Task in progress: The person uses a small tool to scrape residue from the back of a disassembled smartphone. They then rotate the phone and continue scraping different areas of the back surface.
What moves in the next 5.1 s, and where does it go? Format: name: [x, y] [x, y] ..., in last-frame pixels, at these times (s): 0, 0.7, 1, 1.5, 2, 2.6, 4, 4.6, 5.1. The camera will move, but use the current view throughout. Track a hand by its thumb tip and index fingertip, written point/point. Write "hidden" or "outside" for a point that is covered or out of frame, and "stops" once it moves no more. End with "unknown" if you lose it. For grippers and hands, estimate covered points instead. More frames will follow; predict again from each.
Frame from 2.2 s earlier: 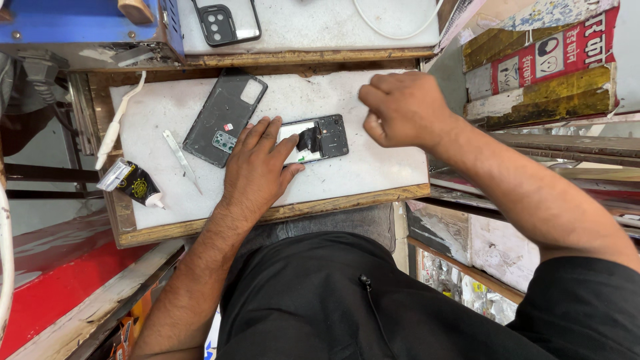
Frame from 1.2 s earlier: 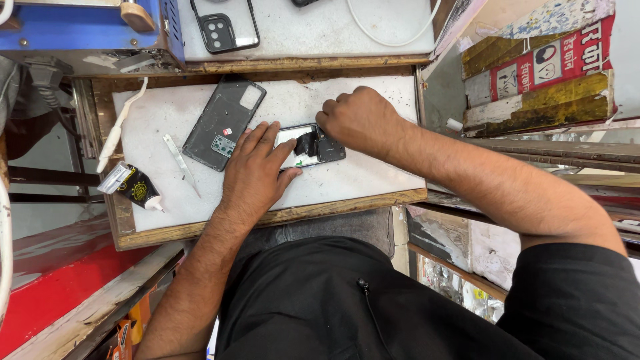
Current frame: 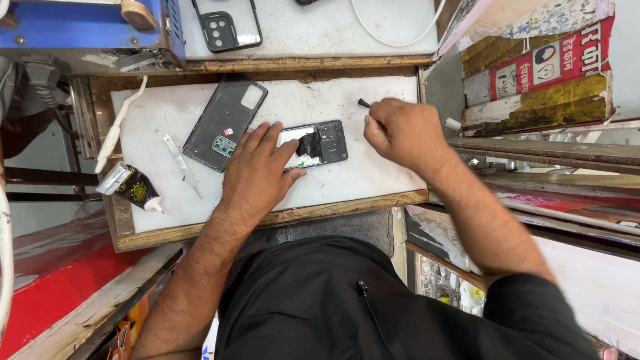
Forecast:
opened smartphone with exposed battery: [303, 146] [300, 135] [297, 120] [290, 129] [291, 130] [289, 131] stops
left hand: [303, 175]/[293, 141] [287, 139]/[283, 138] [275, 129]/[287, 127] [256, 87]/[268, 88] [254, 99]/[266, 99] [255, 104]/[264, 101] [253, 106]/[261, 99] [250, 98]/[256, 100] [251, 102]/[244, 90]
right hand: [370, 118]/[378, 123] [342, 122]/[346, 90] [305, 96]/[291, 84] [297, 111]/[285, 95] [299, 114]/[286, 101] [297, 117]/[284, 103] [295, 116]/[283, 104] stops

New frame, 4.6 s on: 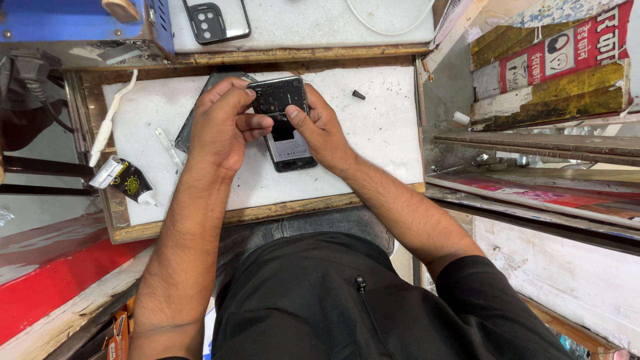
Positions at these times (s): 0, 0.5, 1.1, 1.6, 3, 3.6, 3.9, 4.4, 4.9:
opened smartphone with exposed battery: [284, 124] [283, 124] [284, 127] [283, 124] [307, 110] [314, 104] stops
left hand: [246, 92]/[252, 94] [247, 95]/[239, 84] [249, 92]/[243, 90] [243, 130]/[239, 137] [288, 163]/[300, 145] [287, 143]/[302, 144] [286, 147]/[302, 134] [289, 143]/[305, 136] [287, 131]/[299, 143]
right hand: [293, 110]/[280, 96] [289, 109]/[278, 97] [286, 115]/[281, 102] [291, 109]/[281, 102] [315, 80]/[300, 75] [327, 81]/[315, 65] stops

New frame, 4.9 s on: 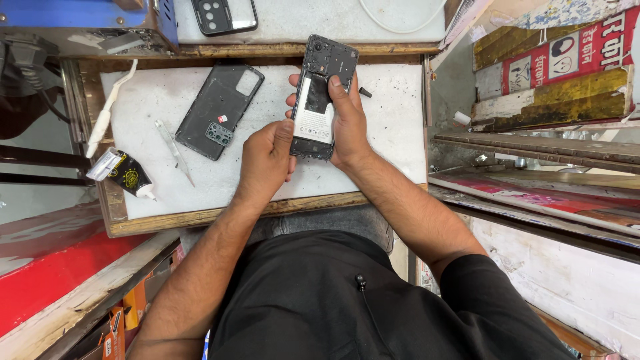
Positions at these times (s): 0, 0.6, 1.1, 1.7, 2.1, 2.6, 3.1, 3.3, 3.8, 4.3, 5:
left hand: [289, 126]/[301, 140] [287, 122]/[292, 140] [289, 142]/[303, 129] [290, 138]/[303, 137] [292, 131]/[299, 145] [285, 150]/[294, 143] [292, 127]/[293, 139] [291, 118]/[286, 142] [289, 125]/[290, 140] [289, 134]/[296, 138] [288, 134]/[295, 136]
right hand: [334, 77]/[322, 61] [333, 78]/[323, 61] [335, 78]/[324, 61] [336, 76]/[324, 58] [337, 76]/[327, 57] [344, 74]/[332, 57] [334, 80]/[322, 63] [330, 81]/[318, 67] [331, 82]/[320, 68] [330, 82]/[319, 67] [325, 85]/[311, 73]

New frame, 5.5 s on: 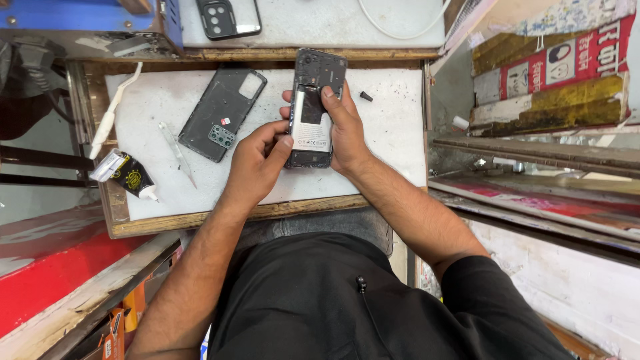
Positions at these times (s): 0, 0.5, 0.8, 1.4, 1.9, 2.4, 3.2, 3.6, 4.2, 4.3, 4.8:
opened smartphone with exposed battery: [314, 109] [311, 114] [313, 112] [312, 113] [308, 113] [309, 113] [311, 112] [308, 114] [301, 119] [301, 118] [297, 122]
left hand: [289, 138]/[296, 129] [287, 113]/[288, 139] [290, 137]/[297, 128] [289, 133]/[294, 124] [284, 108]/[281, 135] [288, 141]/[290, 119] [285, 150]/[286, 142] [280, 156]/[280, 146] [275, 144]/[272, 145] [277, 157]/[275, 155] [276, 156]/[274, 156]
right hand: [328, 87]/[313, 76] [321, 93]/[308, 84] [326, 90]/[310, 82] [324, 89]/[307, 83] [317, 95]/[305, 87] [322, 92]/[303, 84] [321, 88]/[302, 80] [319, 91]/[302, 82] [307, 101]/[296, 89] [306, 102]/[296, 90] [301, 107]/[291, 93]

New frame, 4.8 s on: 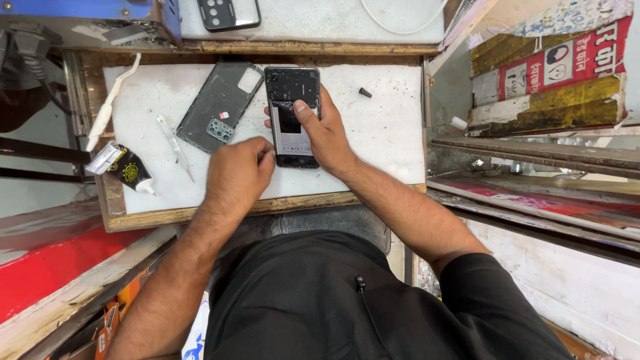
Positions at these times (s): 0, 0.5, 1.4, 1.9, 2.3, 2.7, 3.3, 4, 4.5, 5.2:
opened smartphone with exposed battery: [295, 118] [296, 116] [296, 115] [309, 107] [306, 110] [306, 109] [303, 112] [302, 115] [300, 114] [306, 113]
left hand: [274, 153]/[272, 152] [271, 144]/[271, 144] [271, 150]/[270, 153] [282, 145]/[283, 142] [282, 118]/[280, 135] [281, 135]/[284, 133] [277, 130]/[284, 125] [279, 119]/[280, 128] [276, 107]/[274, 129] [274, 124]/[281, 117]
right hand: [300, 102]/[290, 89] [299, 102]/[290, 87] [300, 100]/[290, 86] [318, 85]/[306, 74] [316, 88]/[302, 80] [316, 86]/[300, 79] [315, 90]/[300, 81] [310, 95]/[299, 89] [308, 95]/[299, 88] [315, 92]/[301, 84]

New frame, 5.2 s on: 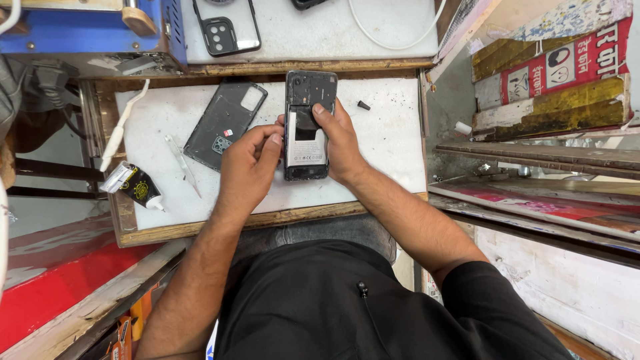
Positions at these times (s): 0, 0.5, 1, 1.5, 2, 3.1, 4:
flat gray metal blade: [136, 63] [136, 63] [136, 63] [136, 63] [136, 63] [96, 66] hidden
left hand: [278, 138]/[284, 132] [278, 133]/[285, 135] [281, 139]/[288, 136] [284, 138]/[291, 133] [281, 146]/[286, 133] [83, 80]/[82, 74] [122, 76]/[121, 76]
right hand: [317, 107]/[303, 98] [311, 116]/[304, 107] [313, 113]/[304, 104] [317, 110]/[308, 103] [316, 105]/[305, 96] [310, 110]/[292, 105] [307, 110]/[291, 102]

